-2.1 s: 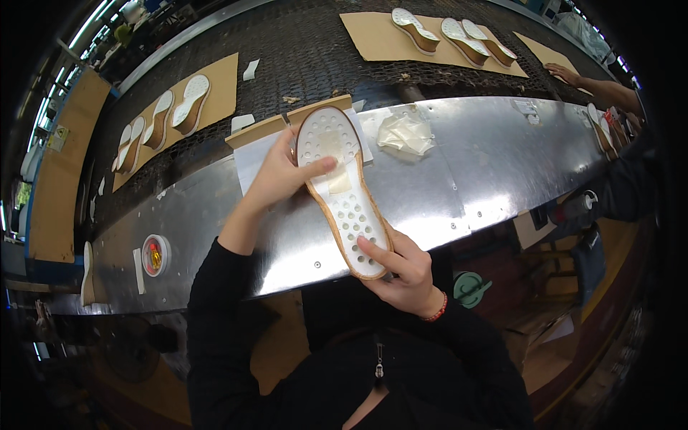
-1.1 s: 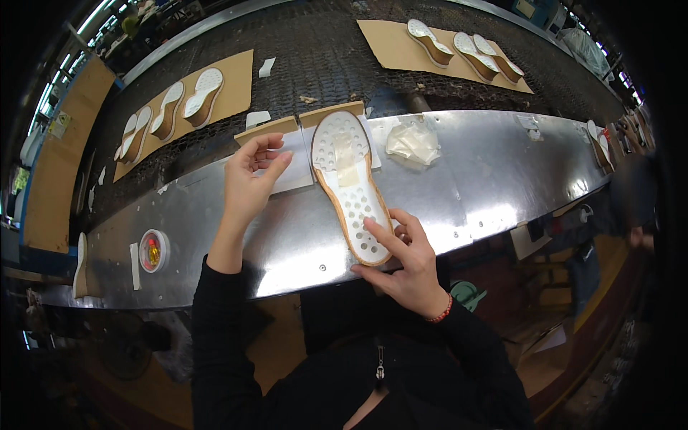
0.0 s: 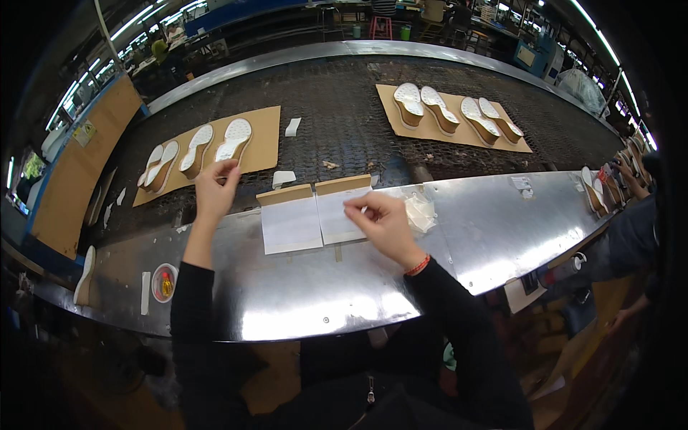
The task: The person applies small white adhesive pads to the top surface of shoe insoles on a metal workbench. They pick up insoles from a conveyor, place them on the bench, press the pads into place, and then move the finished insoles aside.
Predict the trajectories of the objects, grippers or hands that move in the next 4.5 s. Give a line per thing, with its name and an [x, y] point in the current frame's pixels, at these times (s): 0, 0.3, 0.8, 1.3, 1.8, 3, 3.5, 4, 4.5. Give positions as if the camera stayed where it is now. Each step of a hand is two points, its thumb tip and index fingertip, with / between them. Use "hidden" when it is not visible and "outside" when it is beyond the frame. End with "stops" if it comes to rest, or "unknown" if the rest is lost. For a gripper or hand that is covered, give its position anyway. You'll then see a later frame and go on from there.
white wedge sole with tan edge: [232, 143] [232, 143] [240, 144] [247, 142] [358, 277] [343, 256] [337, 261] stops
white wedge sole with tan edge: [196, 149] [198, 144] [211, 146] [206, 161] [297, 286] [278, 270] stops
small white adhesive pad: [284, 178] [284, 178] [284, 178] [284, 178] [284, 178] [284, 178] [311, 161] [323, 221] [329, 217]
left hand: [236, 171]/[233, 167] [201, 157]/[196, 162] [222, 154]/[214, 156] [215, 151]/[208, 162] [323, 336]/[316, 300] [290, 170]/[295, 158] [304, 157]/[304, 138] [313, 204]/[317, 201] [326, 233]/[318, 230]
right hand: [347, 212]/[347, 207] [326, 240]/[326, 237] [321, 237]/[321, 236] [321, 227]/[328, 203] [339, 348]/[333, 311] [363, 335]/[366, 267] [384, 263]/[385, 241] [332, 214]/[324, 202] [330, 201]/[323, 193]

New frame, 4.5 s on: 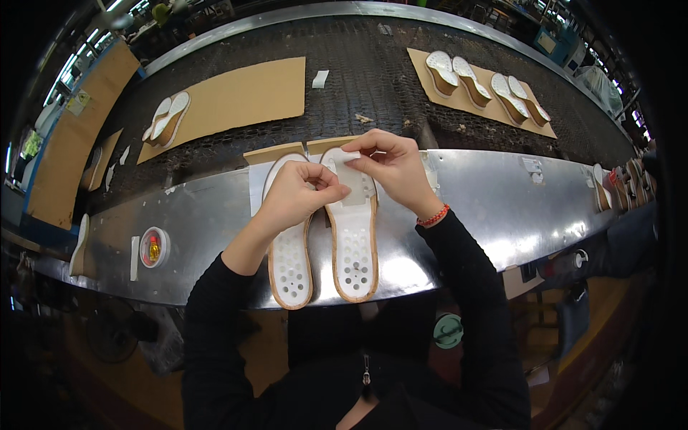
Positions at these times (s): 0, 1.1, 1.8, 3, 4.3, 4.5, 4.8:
white wedge sole with tan edge: [289, 236] [289, 236] [289, 236] [289, 236] [289, 236] [289, 236] [286, 218]
small white adhesive pad: [348, 177] [347, 197] [344, 194] [345, 198] [341, 187] stops
left hand: [345, 195]/[336, 191] [349, 222]/[331, 175] [370, 311]/[379, 225] [357, 305]/[368, 254] [360, 302]/[375, 244] [362, 307]/[372, 237] [331, 320]/[334, 231]
right hand: [351, 161]/[344, 152] [345, 180]/[350, 173] [339, 178]/[347, 172] [353, 202]/[337, 185] [435, 262]/[410, 233] [412, 298]/[415, 255] [346, 298]/[351, 246]

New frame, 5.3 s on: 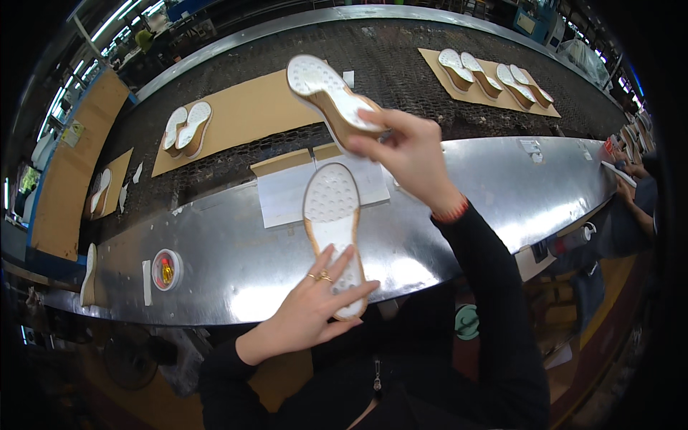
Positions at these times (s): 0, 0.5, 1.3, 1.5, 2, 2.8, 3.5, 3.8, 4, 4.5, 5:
white wedge sole with tan edge: [333, 99] [309, 94] stops
white wedge sole with tan edge: [334, 236] [354, 218] [348, 223] [341, 225] [341, 225] [341, 225] [332, 223] [334, 220] [335, 221] stops
small white adhesive pad: [326, 84] [309, 87] stops
small white adhesive pad: [348, 78] [348, 78] [336, 71] [331, 93] [335, 188] [332, 199] stops
left hand: [355, 322]/[376, 283] [374, 307]/[386, 246] [351, 248]/[344, 219] [335, 215]/[324, 195] [340, 209]/[337, 212] [340, 224]/[330, 194] [352, 284]/[349, 217] [355, 312]/[357, 223] [357, 312]/[361, 227] [357, 306]/[362, 228] [332, 221]/[339, 191]
right hand: [353, 146]/[358, 114] [356, 83]/[356, 79] [346, 73]/[352, 64] [344, 93]/[352, 79] [344, 177]/[345, 167] [337, 182]/[341, 177] [340, 183]/[345, 176] [339, 183]/[347, 179] [340, 184]/[349, 181] [336, 168]/[352, 145] [353, 313]/[338, 287]

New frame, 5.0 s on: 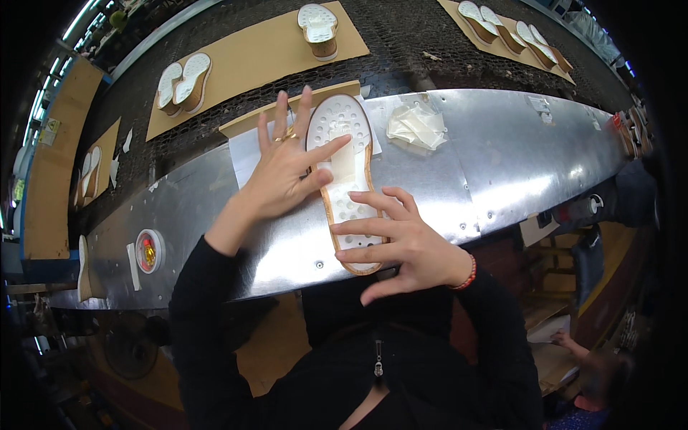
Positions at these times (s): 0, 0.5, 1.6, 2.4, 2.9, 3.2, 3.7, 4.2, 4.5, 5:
white wedge sole with tan edge: [346, 183] [345, 187] [342, 179] [333, 195] [344, 216] [353, 201] [352, 181] [351, 183] [342, 195] [354, 187]
small white adhesive pad: [343, 150] [338, 152] [339, 143] [327, 162] [338, 183] [346, 166] [344, 146] [342, 151] [333, 165] [347, 156]
left hand: [339, 178]/[345, 141] [340, 197]/[350, 167] [284, 156]/[283, 144] [314, 138]/[304, 116] [328, 154]/[321, 131] [282, 122]/[260, 110] [280, 128]/[263, 114] [313, 137]/[298, 115] [327, 141]/[323, 130] [295, 123]/[280, 106]
right hand: [369, 291]/[350, 261] [358, 279]/[343, 263] [353, 267]/[358, 223] [358, 284]/[358, 257] [369, 308]/[367, 292] [366, 286]/[372, 260] [361, 269]/[362, 238] [359, 274]/[360, 247] [360, 291]/[359, 270] [366, 279]/[367, 252]

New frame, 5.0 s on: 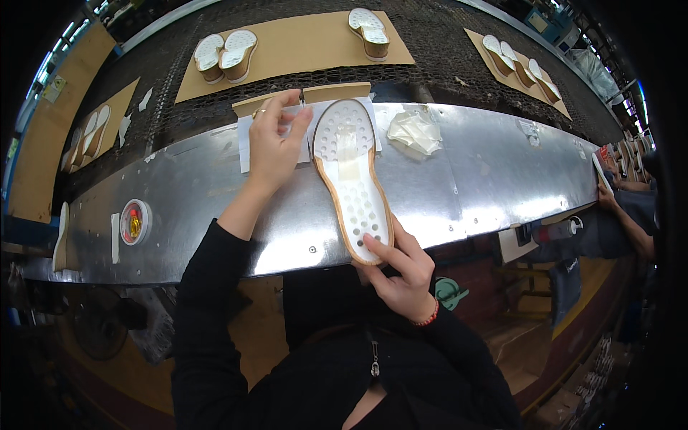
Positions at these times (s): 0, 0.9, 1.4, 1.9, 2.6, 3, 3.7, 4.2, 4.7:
white wedge sole with tan edge: [351, 182] [366, 118] [349, 27] stops
white wedge sole with tan edge: [238, 54] [238, 54] [238, 54] [238, 54] [254, 44] [246, 36] [337, 195] [335, 176] [328, 181]
white wedge sole with tan edge: [209, 56] [209, 56] [209, 56] [217, 47] [218, 60] [215, 64] [271, 199] [258, 184] [255, 195]
small white adhesive pad: [347, 154] [349, 84] [346, 21] stops
left hand: [312, 111]/[298, 94] [246, 90]/[240, 83] [244, 92]/[242, 90] [225, 75]/[223, 70] [238, 54]/[226, 58] [229, 50]/[217, 59] [323, 276]/[309, 213] [285, 278]/[294, 203] [194, 128]/[179, 118]
right hand: [359, 264]/[365, 234] [388, 206]/[398, 168] [359, 79]/[360, 74] [365, 108]/[368, 106] [353, 113]/[356, 111] [357, 107]/[361, 104] [333, 280]/[329, 222] [340, 262]/[335, 212] [357, 251]/[367, 195]

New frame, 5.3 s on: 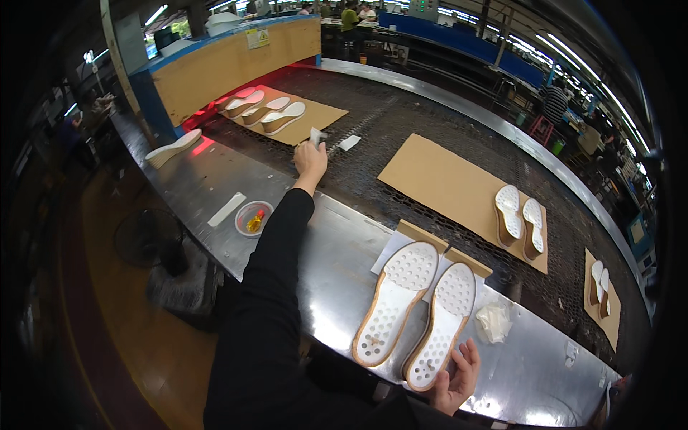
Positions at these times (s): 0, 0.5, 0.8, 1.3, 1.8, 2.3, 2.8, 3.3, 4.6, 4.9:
small white adhesive pad: [316, 135] [434, 249] [443, 335] [469, 301] [483, 294] [510, 275] [500, 278] [477, 292] [446, 304] [445, 304]
small white adhesive pad: [315, 140] [438, 254] [439, 343] [454, 299] [455, 303] [380, 273] [378, 262] hidden [381, 264] [381, 264]
left hand: [325, 145]/[316, 144] [412, 234]/[430, 226] [442, 316]/[465, 315] [444, 293]/[445, 277] [446, 305]/[439, 302] [375, 271]/[375, 261] [370, 262]/[375, 250] [403, 291]/[425, 270] [387, 392]/[430, 353] [394, 391]/[435, 349]
right hand: [438, 371]/[453, 353] [470, 345]/[484, 326] [448, 324]/[450, 303] [454, 291]/[452, 287] [476, 281]/[474, 277] [505, 269]/[504, 265] [496, 269]/[496, 267] [465, 286]/[465, 278] [435, 311]/[437, 307] [434, 310]/[437, 306]

